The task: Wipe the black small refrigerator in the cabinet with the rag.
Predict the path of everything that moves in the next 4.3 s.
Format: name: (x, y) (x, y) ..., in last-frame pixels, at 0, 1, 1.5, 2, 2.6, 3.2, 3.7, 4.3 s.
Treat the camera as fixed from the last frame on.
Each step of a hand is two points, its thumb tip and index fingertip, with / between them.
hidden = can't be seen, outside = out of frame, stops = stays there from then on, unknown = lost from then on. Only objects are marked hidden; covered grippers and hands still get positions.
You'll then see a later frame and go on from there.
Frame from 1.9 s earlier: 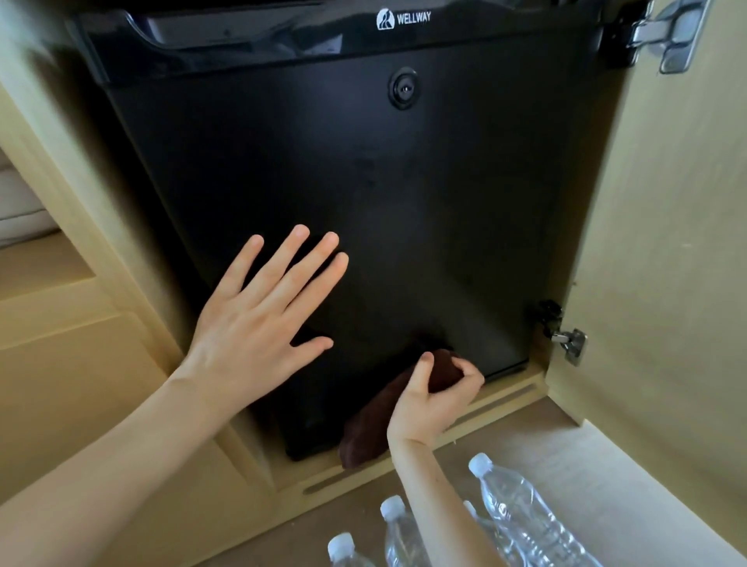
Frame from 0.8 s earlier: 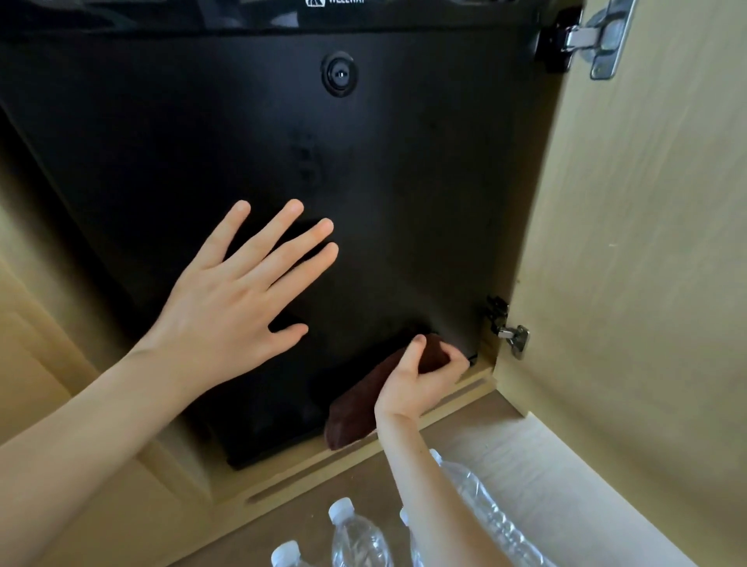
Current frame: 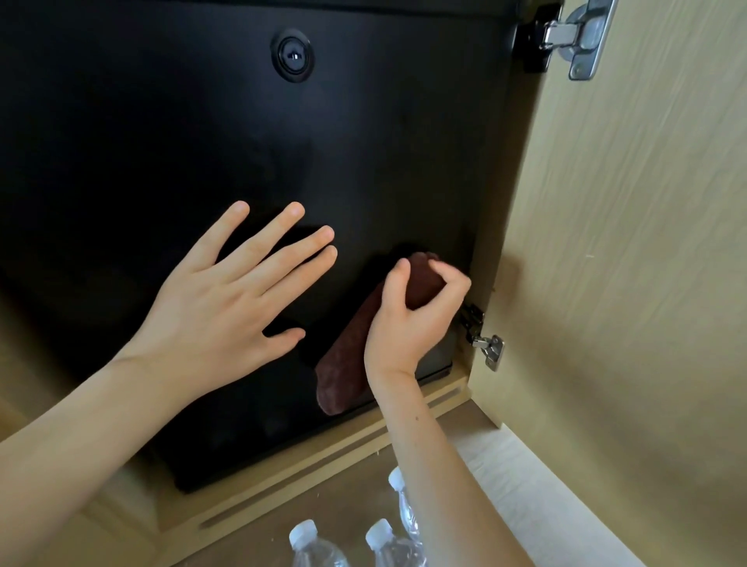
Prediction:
dark brown rag: (364, 339) (394, 308) (400, 322) (406, 339) (399, 387) (304, 431) (242, 450) (221, 456)
left hand: (299, 317)/(322, 235) (333, 310)/(360, 228) (338, 308)/(363, 228) (331, 311)/(356, 229) (290, 320)/(307, 249) (157, 368)/(193, 274) (133, 374)/(179, 279) (126, 349)/(176, 251)
right hand: (405, 260)/(429, 259) (435, 229)/(459, 229) (439, 244)/(462, 243) (454, 263)/(473, 263) (454, 333)/(465, 336) (354, 366)/(372, 369) (283, 376)/(310, 373) (192, 413)/(223, 398)

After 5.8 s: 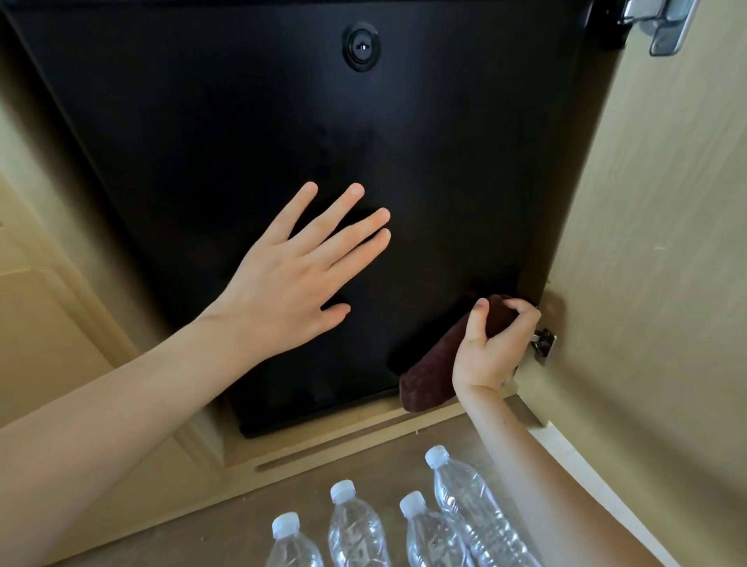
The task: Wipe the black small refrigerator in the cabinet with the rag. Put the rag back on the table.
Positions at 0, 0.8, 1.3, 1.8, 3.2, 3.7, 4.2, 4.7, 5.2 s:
dark brown rag: (446, 357) (273, 387) hidden hidden hidden hidden hidden hidden hidden
left hand: (343, 295)/(374, 219) (227, 388)/(214, 378) unknown
right hand: (483, 300)/(499, 300) (325, 341)/(353, 319) unknown

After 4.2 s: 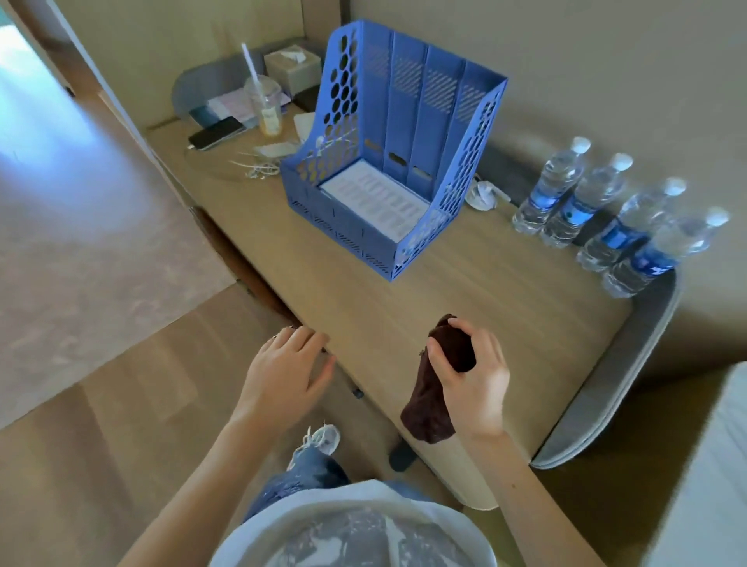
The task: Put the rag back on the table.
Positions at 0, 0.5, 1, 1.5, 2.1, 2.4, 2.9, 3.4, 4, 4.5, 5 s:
dark brown rag: (434, 381) (409, 331) (389, 357) (392, 359) (393, 362) (392, 361) (395, 358) (374, 338) (320, 273) (309, 271) (309, 271)
left hand: (329, 357)/(321, 353) (353, 279)/(351, 276) (342, 302)/(345, 296) (368, 344)/(383, 321) (382, 331)/(393, 315) (380, 325)/(383, 317) (372, 358)/(392, 329) (343, 348)/(361, 320) (289, 275)/(308, 252) (329, 251)/(337, 244) (376, 342)/(395, 329)
right hand: (433, 345)/(449, 324) (418, 290)/(435, 278) (425, 343)/(436, 349) (406, 372)/(435, 352) (393, 381)/(421, 355) (393, 381)/(421, 356) (380, 381)/(414, 348) (355, 356)/(387, 326) (297, 284)/(328, 261) (346, 279)/(360, 271) (398, 394)/(428, 395)

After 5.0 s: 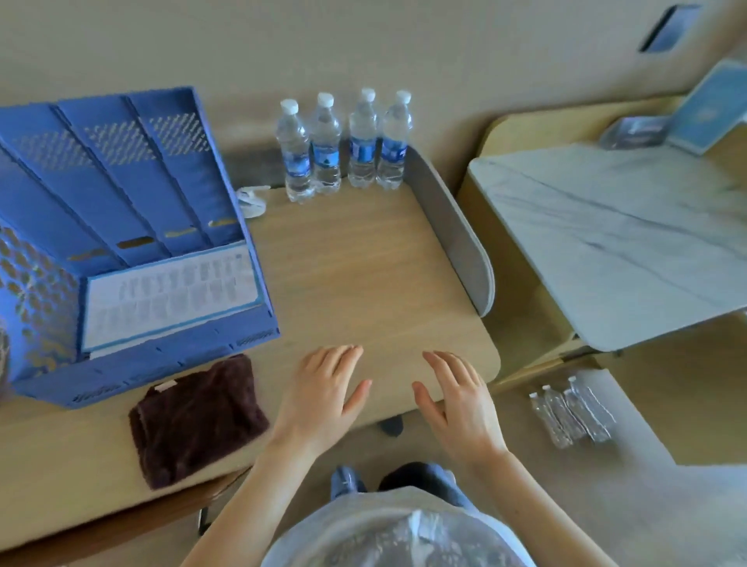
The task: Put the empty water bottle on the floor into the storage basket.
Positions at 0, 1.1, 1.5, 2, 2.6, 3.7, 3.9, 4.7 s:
left hand: (366, 378)/(355, 354) outside outside outside outside (722, 407)/(707, 401) (659, 408)/(645, 402) (593, 413)/(571, 402)
right hand: (418, 383)/(427, 357) outside outside outside outside outside/(741, 377) (678, 395)/(672, 383) (598, 410)/(595, 394)

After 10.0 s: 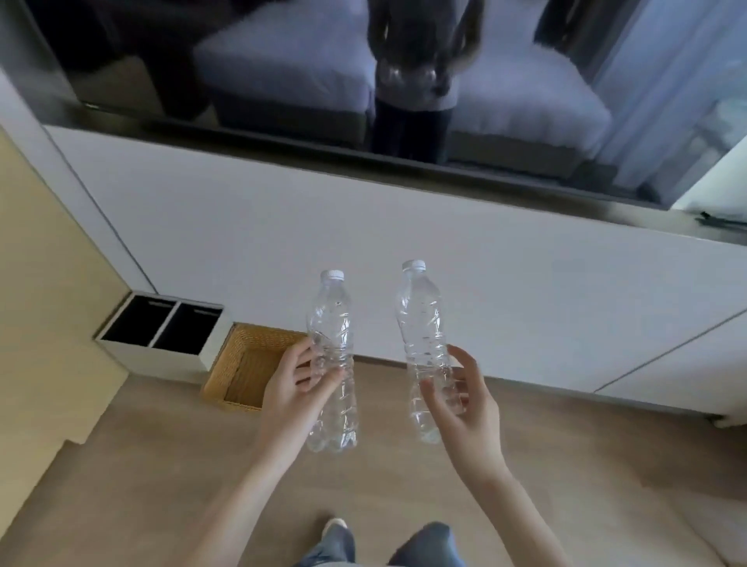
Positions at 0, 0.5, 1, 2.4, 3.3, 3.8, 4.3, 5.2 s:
empty clear plastic bottle: (333, 362) (307, 322) (290, 318) (250, 386) (251, 376) (251, 376) (251, 376) hidden
empty clear plastic bottle: (425, 351) (378, 264) (316, 253) (257, 369) (254, 362) (254, 362) (254, 362) hidden
left hand: (343, 372)/(321, 338) (316, 322)/(301, 310) (297, 310)/(275, 315) (252, 379)/(241, 392) (247, 377)/(241, 379) (188, 312)/(180, 311) (153, 253)/(134, 265) outside
right hand: (424, 385)/(441, 352) (391, 280)/(387, 257) (331, 262)/(320, 245) (264, 372)/(258, 364) (253, 359)/(249, 355) (201, 295)/(200, 296) (163, 229)/(158, 245) outside

